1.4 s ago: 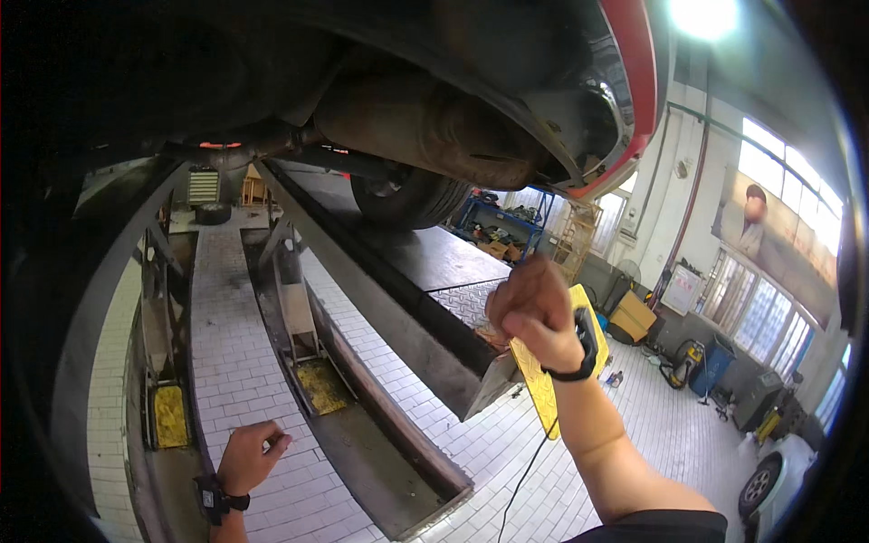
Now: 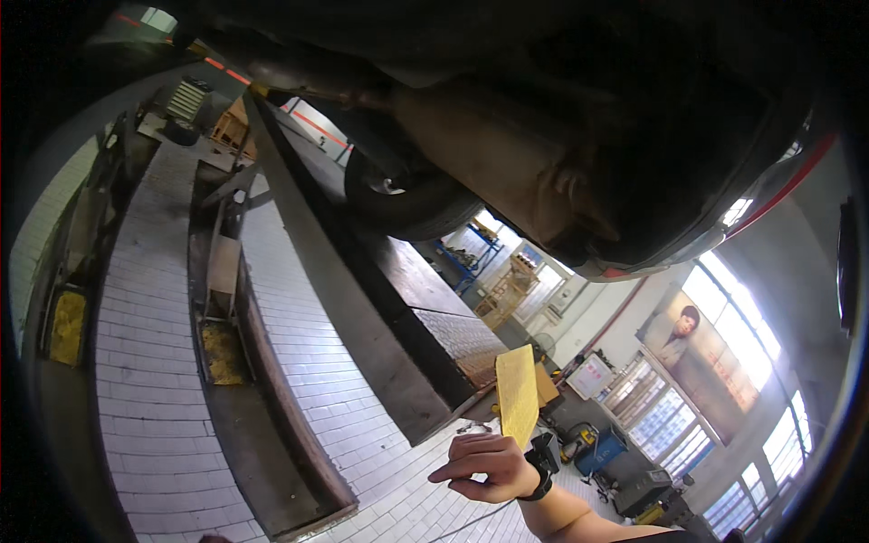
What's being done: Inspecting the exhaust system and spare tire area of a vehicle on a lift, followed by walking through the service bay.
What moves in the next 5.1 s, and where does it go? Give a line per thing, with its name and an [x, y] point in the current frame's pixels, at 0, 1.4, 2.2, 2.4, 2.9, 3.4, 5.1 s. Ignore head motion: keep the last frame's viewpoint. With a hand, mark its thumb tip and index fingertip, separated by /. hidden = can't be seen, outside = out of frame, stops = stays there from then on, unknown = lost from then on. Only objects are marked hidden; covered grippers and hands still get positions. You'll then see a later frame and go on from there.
left hand: outside [218, 514]/[215, 511] [206, 537]/outside [208, 533]/[206, 532] [199, 527]/[192, 514] outside unknown
right hand: [450, 479]/[438, 475] [420, 458]/[412, 451] [412, 482]/[402, 475] [422, 485]/[412, 479] [436, 490]/[428, 485] [425, 490]/[410, 490] [152, 429]/[145, 414]

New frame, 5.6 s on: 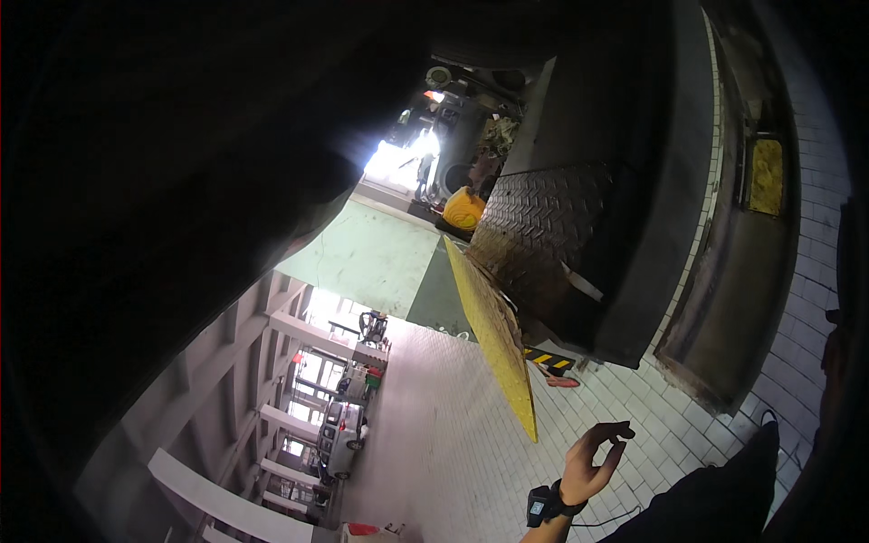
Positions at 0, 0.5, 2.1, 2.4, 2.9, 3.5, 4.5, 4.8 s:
left hand: [617, 446]/[621, 425] [627, 420]/[624, 402] [678, 389]/[682, 385] [689, 426]/[698, 418] [639, 448]/[646, 439] [665, 424]/[668, 419] [657, 399]/[667, 401] [661, 394]/[669, 394]

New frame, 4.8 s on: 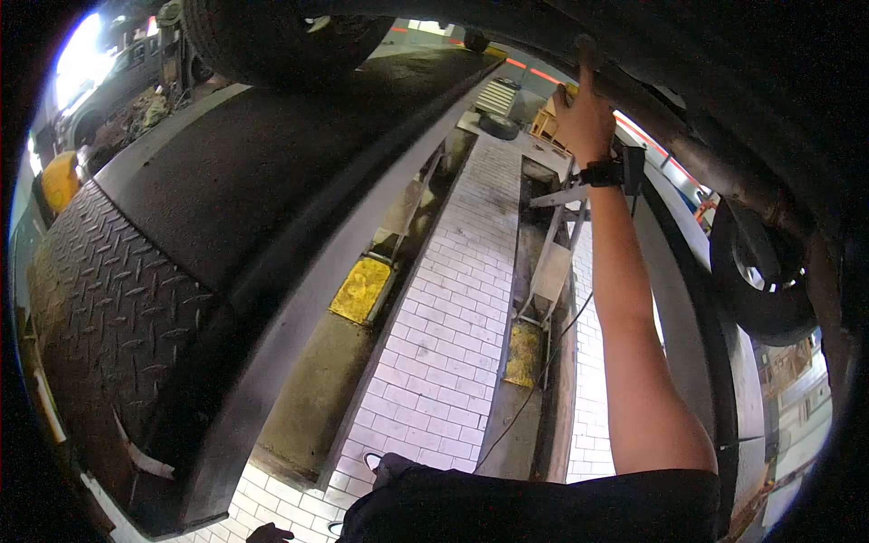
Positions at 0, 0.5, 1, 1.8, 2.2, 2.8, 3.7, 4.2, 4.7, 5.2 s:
left hand: [274, 538]/[282, 536] outside/[273, 541] outside/[273, 542] outside outside outside unknown
right hand: [557, 90]/[586, 52] [581, 91]/[591, 50] [552, 88]/[585, 55] [498, 531]/[499, 515] outside outside unknown

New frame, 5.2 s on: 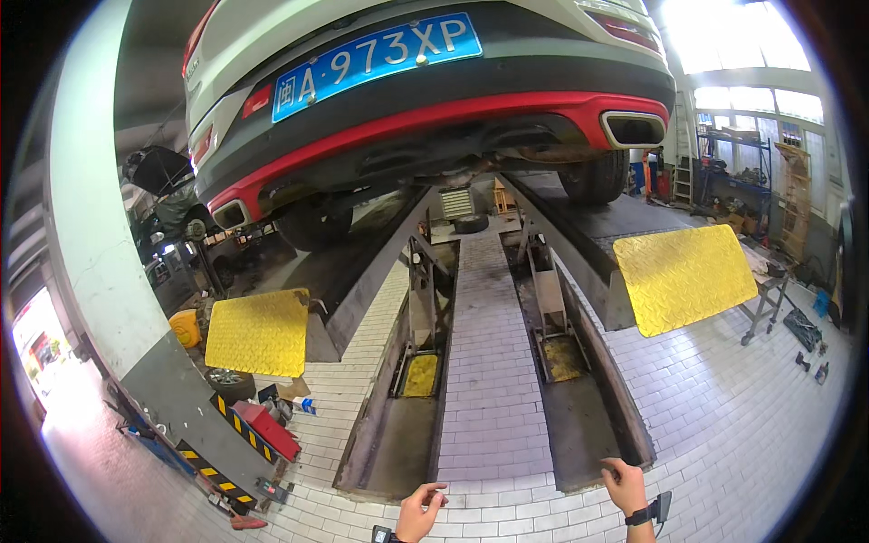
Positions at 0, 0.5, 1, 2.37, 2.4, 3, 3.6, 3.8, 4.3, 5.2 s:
left hand: [438, 494]/[440, 488] [398, 452]/[401, 446] [301, 305]/[300, 297] [310, 290]/[307, 291] [311, 290]/[307, 290] [306, 293]/[301, 294] [302, 291]/[298, 289] [301, 293]/[296, 292] [300, 295]/[296, 297] [309, 295]/[306, 297]
right hand: [606, 473]/[607, 463] [584, 442]/[586, 431] [624, 248]/[627, 234] [623, 242]/[626, 242] [623, 242]/[627, 242] [615, 243]/[618, 242] [613, 244]/[615, 244] stops

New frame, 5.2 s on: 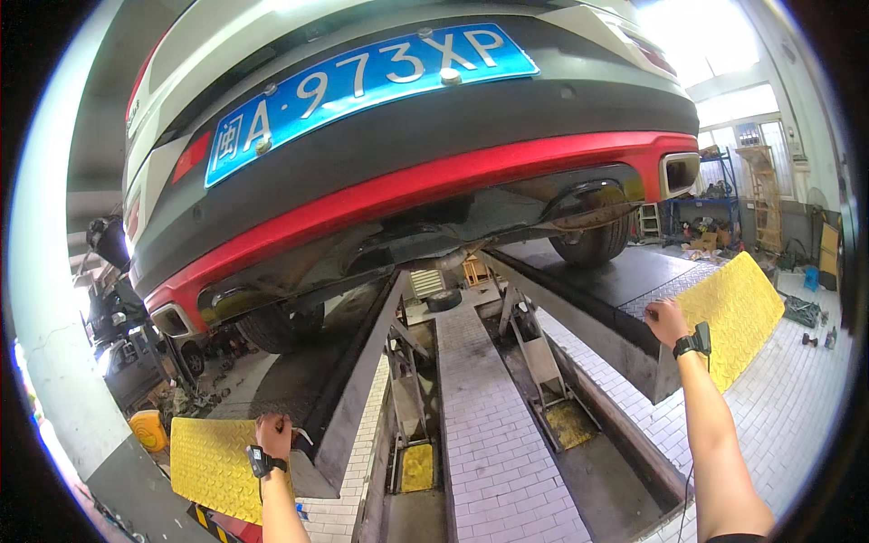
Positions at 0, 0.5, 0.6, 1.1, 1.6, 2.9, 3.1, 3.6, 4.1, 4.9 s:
left hand: [286, 419]/[282, 421] [285, 418]/[281, 423] [285, 418]/[282, 424] [281, 424]/[278, 425] [289, 417]/[287, 421] [279, 418]/[272, 415] [277, 421]/[272, 418] [285, 418]/[275, 415] outside unknown
right hand: [648, 314]/[651, 314] [646, 313]/[649, 314] [647, 313]/[649, 314] [639, 313]/[641, 311] [654, 310]/[655, 309] [654, 309]/[659, 311] [652, 309]/[657, 310] [654, 303]/[659, 302] [655, 283]/[654, 277] outside

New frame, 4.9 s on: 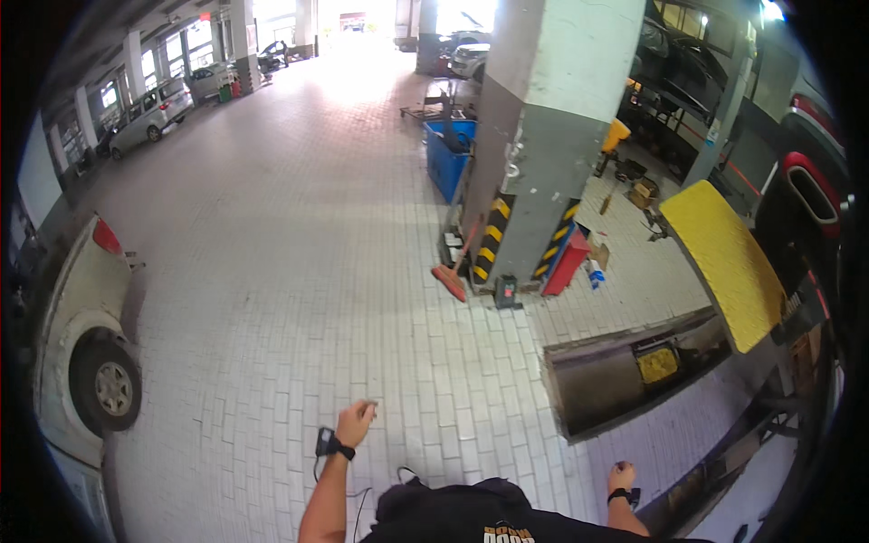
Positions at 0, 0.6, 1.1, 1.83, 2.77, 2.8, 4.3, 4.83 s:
left hand: [372, 407]/[375, 405] [318, 476]/[322, 477] [262, 336]/[266, 340] [282, 201]/[284, 205] [316, 141]/[317, 144] [320, 135]/[321, 138] [420, 99]/[420, 101] [419, 102]/[419, 104]
right hand: [620, 465]/[621, 464] [525, 366]/[527, 368] [400, 236]/[403, 237] [400, 247]/[403, 252] [390, 165]/[390, 169] [390, 164]/[390, 167] [432, 109]/[432, 111] [467, 94]/[467, 95]

